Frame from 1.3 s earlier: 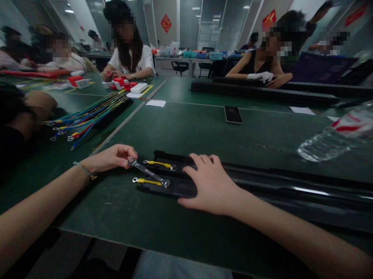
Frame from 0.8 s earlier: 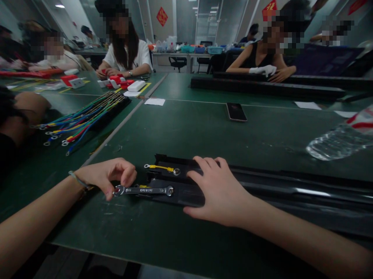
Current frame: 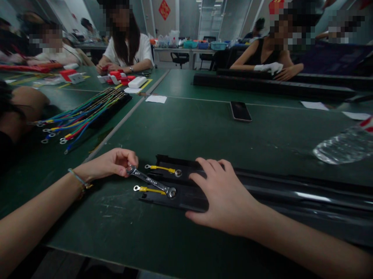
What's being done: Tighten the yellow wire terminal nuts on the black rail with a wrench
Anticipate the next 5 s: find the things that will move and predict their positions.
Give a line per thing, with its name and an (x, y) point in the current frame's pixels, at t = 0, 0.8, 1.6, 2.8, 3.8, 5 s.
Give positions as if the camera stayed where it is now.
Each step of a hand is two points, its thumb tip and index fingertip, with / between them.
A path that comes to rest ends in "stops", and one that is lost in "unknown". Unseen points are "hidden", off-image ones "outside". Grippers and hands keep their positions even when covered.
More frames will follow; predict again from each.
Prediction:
silver combination wrench: (152, 181) (145, 192) (150, 182) (151, 181) (145, 194) (148, 187)
left hand: (127, 174)/(133, 167) (113, 201)/(121, 188) (126, 175)/(132, 170) (128, 173)/(134, 168) (112, 207)/(120, 192) (119, 187)/(128, 178)

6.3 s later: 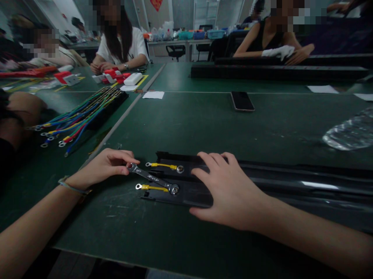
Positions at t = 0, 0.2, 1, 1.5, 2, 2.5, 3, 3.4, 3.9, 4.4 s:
silver combination wrench: (153, 179) (152, 179) (147, 193) (148, 186) (153, 178) (147, 189) (147, 190) (151, 182) stops
left hand: (131, 171)/(138, 165) (129, 173)/(137, 167) (112, 208)/(122, 193) (117, 190)/(131, 182) (129, 172)/(140, 166) (115, 199)/(127, 186) (115, 201)/(125, 187) (124, 179)/(132, 173) (126, 176)/(134, 169) (124, 179)/(133, 172)

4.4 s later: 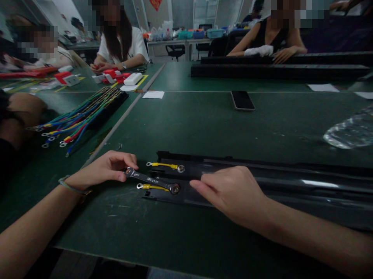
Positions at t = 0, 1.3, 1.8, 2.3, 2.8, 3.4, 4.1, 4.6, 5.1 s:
silver combination wrench: (153, 181) (154, 178) (149, 188) (148, 190) (152, 181) (153, 179) (148, 188) (151, 182) (154, 178)
left hand: (126, 178)/(134, 171) (132, 171)/(139, 165) (116, 198)/(127, 185) (115, 205)/(125, 189) (125, 179)/(134, 172) (130, 175)/(137, 168) (118, 199)/(126, 186) (125, 181)/(132, 173) (133, 173)/(138, 165)
right hand: (193, 184)/(205, 192) (195, 189)/(195, 188) (201, 190)/(199, 196) (200, 190)/(200, 199) (204, 190)/(200, 198) (205, 190)/(201, 197) (206, 189)/(204, 195) (209, 191)/(205, 194) (211, 187)/(207, 194)

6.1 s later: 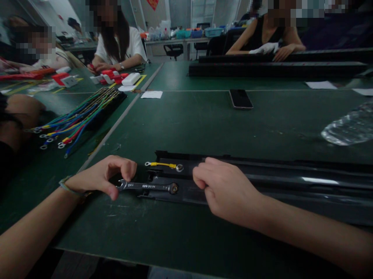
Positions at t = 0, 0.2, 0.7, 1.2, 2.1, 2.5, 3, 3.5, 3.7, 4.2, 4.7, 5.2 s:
silver combination wrench: (147, 186) (149, 183) (151, 180) (150, 182) (149, 182) (152, 177) (147, 188) (148, 186) (148, 184) (152, 179) (148, 186) (147, 186)
left hand: (116, 197)/(126, 183) (120, 188)/(127, 178) (126, 179)/(132, 172) (125, 184)/(130, 175) (121, 183)/(129, 175) (127, 170)/(137, 161) (114, 195)/(125, 183) (116, 191)/(126, 181) (118, 185)/(129, 177) (127, 174)/(133, 169) (117, 191)/(126, 181) (117, 193)/(125, 182)
right hand: (213, 187)/(207, 192) (213, 187)/(207, 192) (209, 185)/(205, 191) (210, 185)/(205, 191) (208, 184)/(204, 191) (205, 186)/(203, 192) stops

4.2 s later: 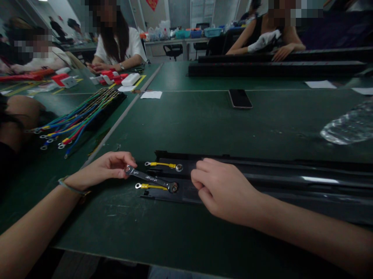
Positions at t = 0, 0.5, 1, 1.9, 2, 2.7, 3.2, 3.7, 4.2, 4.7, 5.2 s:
silver combination wrench: (152, 178) (148, 186) (147, 186) (149, 184) stops
left hand: (127, 174)/(133, 168) (117, 191)/(126, 180) (117, 192)/(125, 181) (119, 187)/(127, 179) (119, 186)/(128, 178) (121, 185)/(128, 178) stops

